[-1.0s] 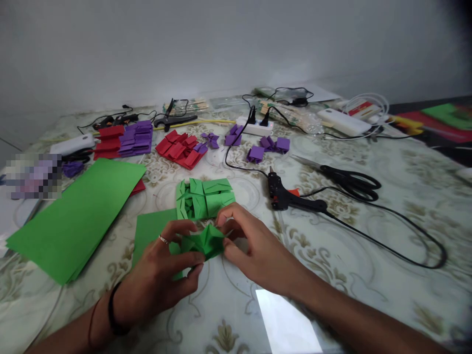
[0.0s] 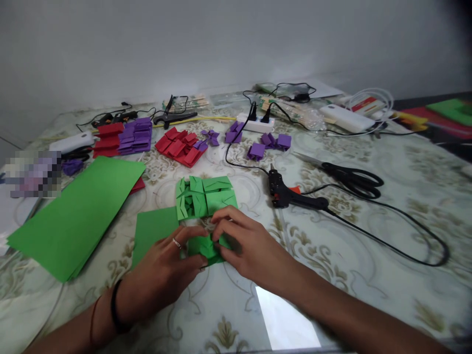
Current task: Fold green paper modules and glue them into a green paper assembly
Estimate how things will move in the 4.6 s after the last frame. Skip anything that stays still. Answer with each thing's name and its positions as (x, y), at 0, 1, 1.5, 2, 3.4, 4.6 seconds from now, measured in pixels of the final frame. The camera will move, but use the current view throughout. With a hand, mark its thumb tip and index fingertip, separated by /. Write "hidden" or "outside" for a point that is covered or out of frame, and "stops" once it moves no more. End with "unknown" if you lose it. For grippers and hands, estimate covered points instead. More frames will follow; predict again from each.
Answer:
small folded green paper module: (204, 248) (210, 242) (207, 249) (208, 246) (206, 228) (205, 263)
left hand: (190, 255)/(203, 264) (197, 258)/(203, 247) (197, 257)/(217, 246) (200, 261)/(210, 249) (193, 243)/(185, 229) (203, 266)/(197, 256)
right hand: (223, 243)/(215, 244) (220, 231)/(219, 227) (217, 241)/(207, 238) (220, 229)/(209, 232) (214, 244)/(222, 223) (209, 267)/(208, 253)

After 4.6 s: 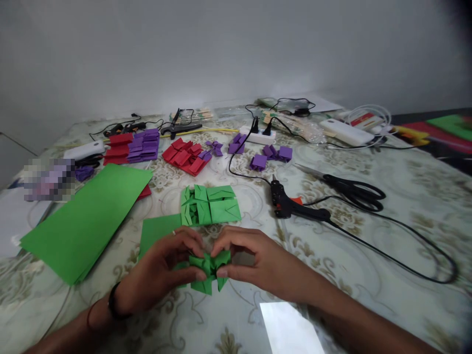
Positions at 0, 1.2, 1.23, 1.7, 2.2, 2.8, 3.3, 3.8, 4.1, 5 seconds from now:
small folded green paper module: (209, 270) (208, 262) (208, 262) (218, 270) (214, 270) (208, 268) (219, 212) (219, 220) (214, 239) (237, 296)
green folded paper assembly: (210, 205) (210, 205) (210, 205) (210, 205) (210, 205) (210, 205) (210, 205) (213, 212) (206, 229) (219, 254)
left hand: (208, 274)/(201, 264) (193, 251)/(199, 257) (193, 250)/(198, 257) (204, 264)/(202, 262) (207, 264)/(202, 253) (205, 259)/(205, 244) (201, 234)/(204, 204) (211, 239)/(216, 204) (213, 256)/(218, 222) (223, 317)/(245, 292)
right hand: (213, 275)/(212, 261) (222, 264)/(210, 254) (223, 264)/(208, 254) (217, 249)/(222, 254) (213, 259)/(212, 252) (211, 263)/(208, 253) (231, 208)/(236, 201) (230, 218)/(235, 215) (228, 230)/(229, 230) (298, 214)/(287, 199)

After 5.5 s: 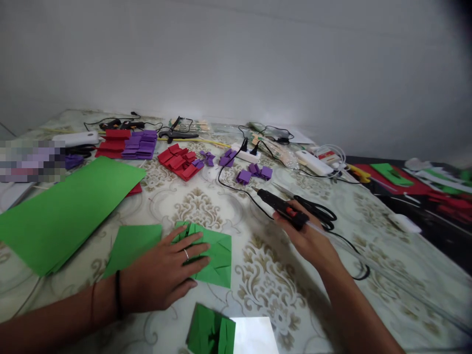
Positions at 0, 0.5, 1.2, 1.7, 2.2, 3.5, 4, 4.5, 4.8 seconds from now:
green folded paper assembly: (202, 254) (188, 243) stops
black hot glue gun: (284, 208) (233, 238) (225, 243) (225, 244) (232, 243) (244, 240) (251, 237) stops
left hand: (192, 278)/(210, 264) (181, 268)/(192, 261) (180, 266)/(194, 258) (181, 267)/(193, 258) (180, 269)/(193, 258) (179, 265)/(194, 258) stops
right hand: (274, 214)/(276, 214) (227, 247)/(231, 242) (216, 252)/(215, 248) (217, 250)/(219, 254) (222, 252)/(224, 253) (239, 249)/(247, 254) (245, 248)/(252, 249) (239, 248)/(241, 247) (240, 247)/(243, 249)

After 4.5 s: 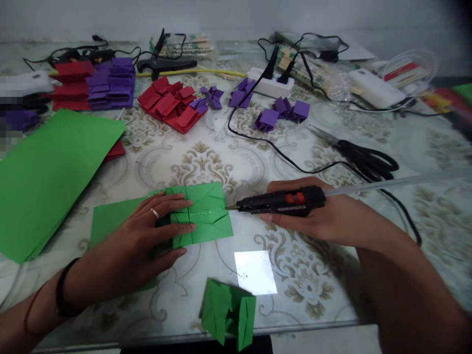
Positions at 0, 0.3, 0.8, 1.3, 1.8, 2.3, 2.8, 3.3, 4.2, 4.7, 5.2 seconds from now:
black hot glue gun: (281, 202) (281, 201) (284, 206) (282, 212) (281, 220) (272, 224) (262, 230) (256, 226) (247, 226) (248, 236) (254, 245)
left hand: (179, 243)/(198, 233) (180, 243)/(198, 232) (178, 244)/(198, 232) (178, 242)/(197, 232) (173, 242)/(196, 232) (174, 239)/(196, 234) (175, 240)/(195, 233) (172, 239)/(188, 232) (176, 244)/(184, 233) (174, 242)/(184, 236) (175, 243)/(185, 237)
right hand: (259, 218)/(260, 215) (260, 216)/(263, 217) (263, 221)/(267, 220) (263, 229)/(275, 227) (270, 233)/(271, 230) (264, 239)/(279, 239) (253, 237)/(273, 242) (235, 229)/(253, 237) (230, 227)/(245, 239) (234, 237)/(245, 249) (240, 243)/(248, 254)

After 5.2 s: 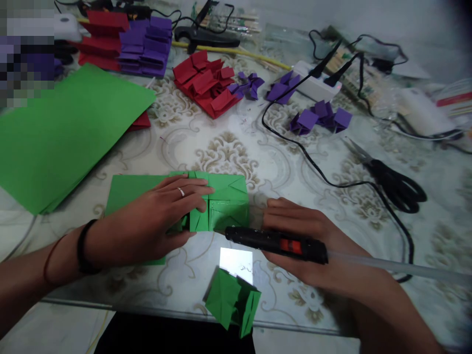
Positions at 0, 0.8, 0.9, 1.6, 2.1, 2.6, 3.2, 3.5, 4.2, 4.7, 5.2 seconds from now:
black hot glue gun: (277, 243) (297, 238) (302, 237) (314, 224) (275, 220) (279, 222) (308, 231) (315, 234) (319, 219) (309, 224) (286, 242)
right hand: (261, 239)/(270, 250) (277, 237)/(299, 251) (281, 236)/(305, 250) (280, 223)/(295, 234) (254, 219)/(273, 233) (258, 221)/(269, 230) (284, 228)/(316, 245) (292, 233)/(320, 247) (287, 219)/(317, 233) (286, 224)/(313, 237) (267, 240)/(284, 251)

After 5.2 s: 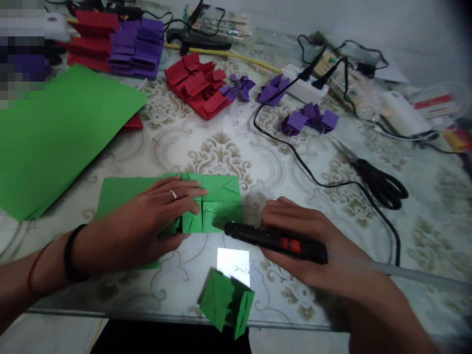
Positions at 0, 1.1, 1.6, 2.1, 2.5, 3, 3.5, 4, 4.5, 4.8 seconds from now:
small folded green paper module: (228, 303) (228, 303) (228, 303) (228, 303) (228, 303) (228, 303) (226, 305) (217, 311) (238, 267) (226, 219)
black hot glue gun: (277, 242) (305, 223) (298, 227) (340, 205) (333, 185) (326, 191) stops
left hand: (184, 226)/(198, 220) (181, 225)/(197, 220) (182, 225)/(196, 219) (180, 226)/(194, 220) (180, 219)/(192, 212) (182, 218)/(191, 212) (182, 222)/(191, 216) (184, 225)/(193, 219) stops
right hand: (259, 240)/(275, 251) (284, 227)/(311, 237) (279, 227)/(303, 240) (296, 211)/(308, 215) (330, 193)/(327, 187) outside/(233, 290) (231, 326)/(220, 304) (217, 329)/(208, 310) (236, 281)/(226, 262) (223, 232)/(217, 218)

